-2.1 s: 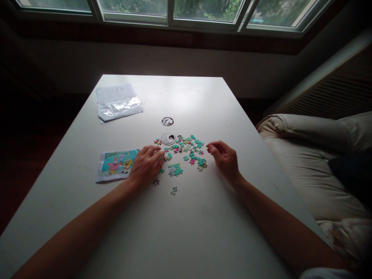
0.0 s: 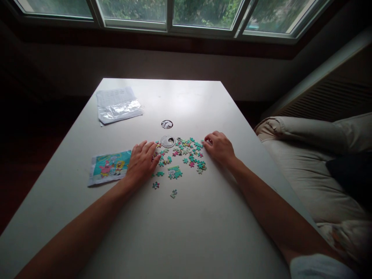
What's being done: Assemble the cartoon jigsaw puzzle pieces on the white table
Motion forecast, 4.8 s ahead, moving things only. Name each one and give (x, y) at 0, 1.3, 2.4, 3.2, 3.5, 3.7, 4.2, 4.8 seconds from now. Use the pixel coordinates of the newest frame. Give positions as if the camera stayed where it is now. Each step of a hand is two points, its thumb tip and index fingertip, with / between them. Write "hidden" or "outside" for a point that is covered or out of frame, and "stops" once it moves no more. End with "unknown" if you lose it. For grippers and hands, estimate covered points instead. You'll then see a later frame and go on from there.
left hand: (160, 156)/(159, 145) (157, 154)/(152, 143) (175, 181)/(181, 169) (176, 184)/(182, 169) (176, 183)/(181, 169) (175, 182)/(181, 169) stops
right hand: (204, 141)/(205, 142) (206, 176)/(204, 174) (193, 170)/(185, 163) (194, 169)/(188, 162) (194, 168)/(189, 161) (195, 157)/(190, 153) (184, 142)/(186, 142) (185, 145)/(183, 141)

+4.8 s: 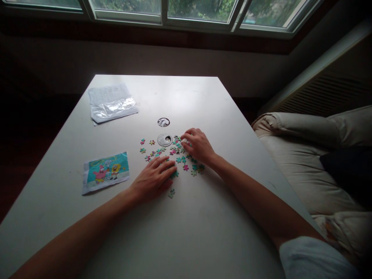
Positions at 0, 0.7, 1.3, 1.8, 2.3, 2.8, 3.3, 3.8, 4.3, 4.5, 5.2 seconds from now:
left hand: (171, 180)/(178, 169) (169, 177)/(176, 168) (170, 178)/(176, 169) (169, 179)/(176, 170) (169, 179)/(176, 170) (171, 182)/(178, 174) (172, 184)/(180, 175) (151, 156)/(154, 152) (157, 164)/(160, 159) (162, 166)/(164, 159) (164, 167)/(164, 167)
right hand: (182, 143)/(181, 140) (182, 142)/(180, 141) (182, 145)/(179, 142) (196, 136)/(192, 136) (186, 143)/(184, 139) (186, 143)/(186, 141) (185, 141)/(185, 140) (197, 136)/(194, 137) stops

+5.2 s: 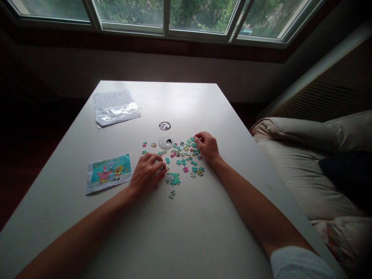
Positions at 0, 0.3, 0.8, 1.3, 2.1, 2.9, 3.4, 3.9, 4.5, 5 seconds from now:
left hand: (165, 169)/(165, 169) (172, 190)/(177, 187) (170, 188)/(177, 181) (172, 192)/(174, 192) (168, 182)/(172, 180) (150, 184)/(157, 186) (158, 187)/(160, 189) (162, 175)/(161, 177) (156, 170)/(157, 171) (151, 175)/(153, 177)
right hand: (196, 137)/(194, 139) (198, 137)/(196, 138) (202, 137)/(201, 138) (202, 139)/(200, 140) (201, 140)/(199, 141) (200, 140)/(198, 141) (200, 140)/(198, 141) (200, 140)/(198, 141) (205, 156)/(204, 158) (204, 177)/(202, 170)

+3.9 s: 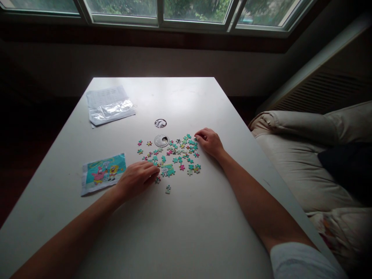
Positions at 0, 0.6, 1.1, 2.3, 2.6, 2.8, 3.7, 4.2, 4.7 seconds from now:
left hand: (158, 174)/(158, 176) (151, 168)/(152, 170) (147, 174)/(149, 176) (168, 206)/(169, 207) (168, 206)/(169, 207) (168, 208)/(169, 208) (163, 193)/(169, 188) stops
right hand: (197, 136)/(195, 137) (201, 153)/(200, 155) (201, 174)/(199, 168) (191, 164)/(188, 160) (191, 164)/(188, 162) (193, 163)/(190, 162) (190, 168)/(187, 164) (190, 166)/(190, 163) (195, 162)/(194, 163)

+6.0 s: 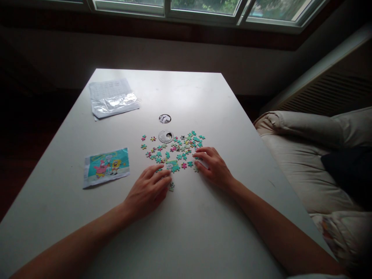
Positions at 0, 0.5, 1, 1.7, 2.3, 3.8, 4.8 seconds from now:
left hand: (165, 187)/(173, 181) (168, 194)/(175, 189) (169, 195)/(175, 191) (168, 195)/(176, 189) (168, 192)/(170, 190) (147, 166)/(150, 165) (157, 174)/(160, 173)
right hand: (197, 162)/(192, 157) (196, 163)/(192, 158) (196, 163)/(192, 161) (195, 163)/(192, 162) (196, 164)/(193, 162) (196, 165)/(192, 163) (180, 199)/(173, 198)

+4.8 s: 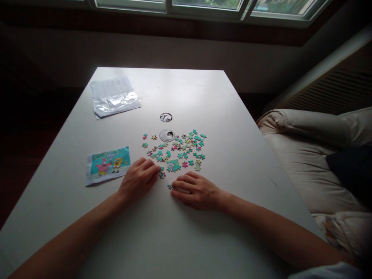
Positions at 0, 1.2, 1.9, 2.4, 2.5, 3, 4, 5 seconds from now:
gray-green puzzle piece: (170, 187) (172, 177) (175, 182) (180, 171) (181, 170) (177, 178) stops
left hand: (158, 173)/(161, 171) (164, 182)/(168, 180) (166, 185)/(168, 184) (165, 183)/(166, 182) (165, 183)/(166, 182) (164, 182)/(162, 184) (164, 182)/(163, 184) (165, 184)/(167, 184)
right hand: (180, 197)/(173, 196) (176, 181)/(171, 177) (177, 183)/(175, 182) (182, 168)/(182, 167) (182, 167)/(182, 165) (182, 179)/(177, 178) (192, 184)/(192, 188) (186, 183)/(186, 192)

